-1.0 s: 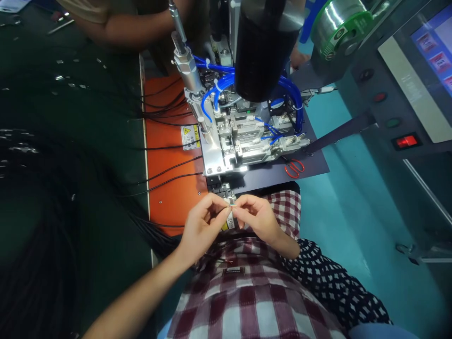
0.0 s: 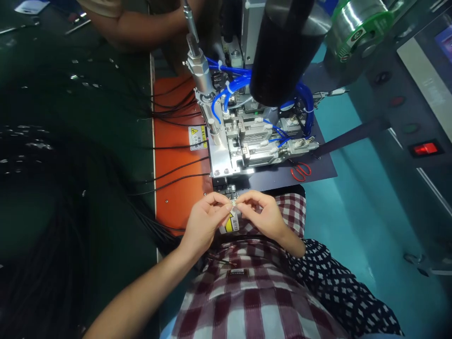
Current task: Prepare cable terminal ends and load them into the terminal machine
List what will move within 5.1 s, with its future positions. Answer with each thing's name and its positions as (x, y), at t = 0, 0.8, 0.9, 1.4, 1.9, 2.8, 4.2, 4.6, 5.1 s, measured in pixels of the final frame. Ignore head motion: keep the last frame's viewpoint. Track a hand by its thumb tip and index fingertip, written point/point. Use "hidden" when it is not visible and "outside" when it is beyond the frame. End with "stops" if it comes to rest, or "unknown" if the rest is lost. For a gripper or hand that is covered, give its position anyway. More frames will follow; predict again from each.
thin black cable with stripped wire ends: (176, 229) (176, 228) (175, 229) (176, 230) (176, 230) (171, 210) stops
left hand: (234, 203)/(228, 206) (235, 203)/(229, 208) (235, 203)/(229, 208) (235, 205)/(230, 209) (235, 205)/(233, 205) (217, 193)/(228, 189) (219, 195)/(228, 188) stops
right hand: (236, 205)/(236, 206) (236, 206)/(237, 209) (237, 204)/(238, 207) (236, 204)/(236, 207) (240, 198)/(241, 204) (235, 185)/(237, 190) stops

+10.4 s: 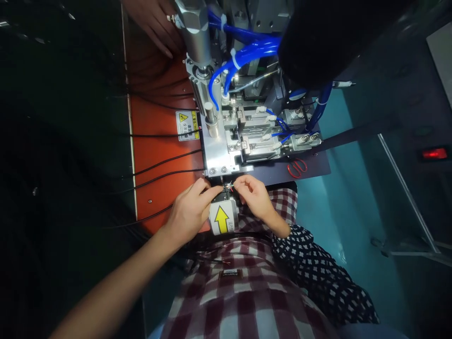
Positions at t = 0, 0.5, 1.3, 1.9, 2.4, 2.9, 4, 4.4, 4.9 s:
thin black cable with stripped wire ends: (157, 214) (155, 214) (157, 214) (157, 216) (157, 215) (157, 215) (160, 213) (155, 221) (186, 196)
left hand: (212, 194)/(223, 189) (211, 194)/(222, 189) (213, 195)/(223, 189) (209, 198)/(222, 189) (210, 199)/(220, 188) (208, 199)/(221, 189) (212, 198)/(224, 187) (197, 212)/(198, 191) (178, 215)/(175, 192)

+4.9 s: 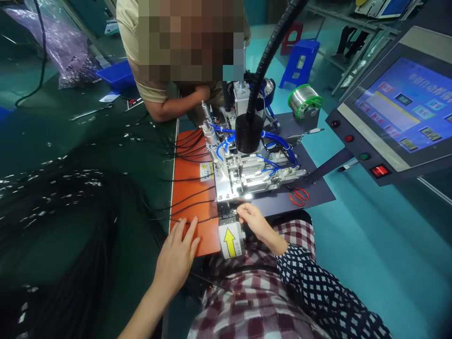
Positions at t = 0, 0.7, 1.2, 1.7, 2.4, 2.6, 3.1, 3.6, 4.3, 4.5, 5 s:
right hand: (237, 207)/(239, 213) (246, 208)/(249, 216) (246, 211)/(250, 220) (247, 214)/(250, 222) (250, 216)/(253, 225) (250, 216)/(253, 225) (250, 218)/(252, 227) (250, 219)/(253, 229) (250, 224)/(254, 232) (250, 225)/(254, 233) (256, 229)/(257, 237)

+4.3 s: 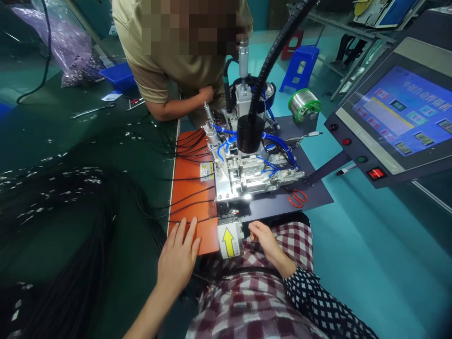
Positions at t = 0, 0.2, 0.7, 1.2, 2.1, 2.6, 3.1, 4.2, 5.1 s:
thin black cable with stripped wire ends: hidden hidden hidden hidden hidden hidden hidden (210, 280) (234, 255)
left hand: (197, 238)/(194, 220) (198, 238)/(194, 220) (197, 238)/(194, 219) (197, 238)/(194, 219) (197, 238)/(194, 220) (197, 238)/(194, 220) (196, 238)/(193, 218) (206, 277)/(209, 283) (233, 261)/(239, 263)
right hand: (248, 224)/(252, 232) (249, 225)/(252, 233) (254, 230)/(255, 237) (273, 252)/(272, 258) (273, 251)/(273, 258) (273, 251)/(272, 257) (272, 251)/(272, 257) (247, 259)/(243, 267) (242, 254)/(238, 254)

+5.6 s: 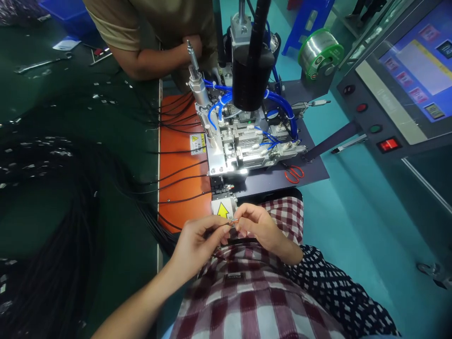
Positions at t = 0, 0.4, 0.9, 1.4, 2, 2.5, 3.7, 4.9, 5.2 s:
thin black cable with stripped wire ends: (229, 223) (226, 223) (221, 226) (226, 230) (226, 233) (227, 231) (225, 224) (226, 213) (226, 214)
left hand: (229, 228)/(232, 232) (228, 226)/(230, 224) (221, 215)/(220, 224) (228, 232)/(229, 229) (226, 235)/(227, 239) (225, 235)/(229, 235) (226, 226)/(227, 224) (227, 211)/(224, 217) (229, 212)/(227, 218)
right hand: (236, 222)/(236, 222) (230, 223)/(231, 226) (227, 226)/(229, 232) (233, 228)/(233, 233) (237, 231)/(231, 229) (240, 236)/(232, 228) (232, 222)/(229, 222) (231, 212)/(233, 215) (232, 212)/(232, 216)

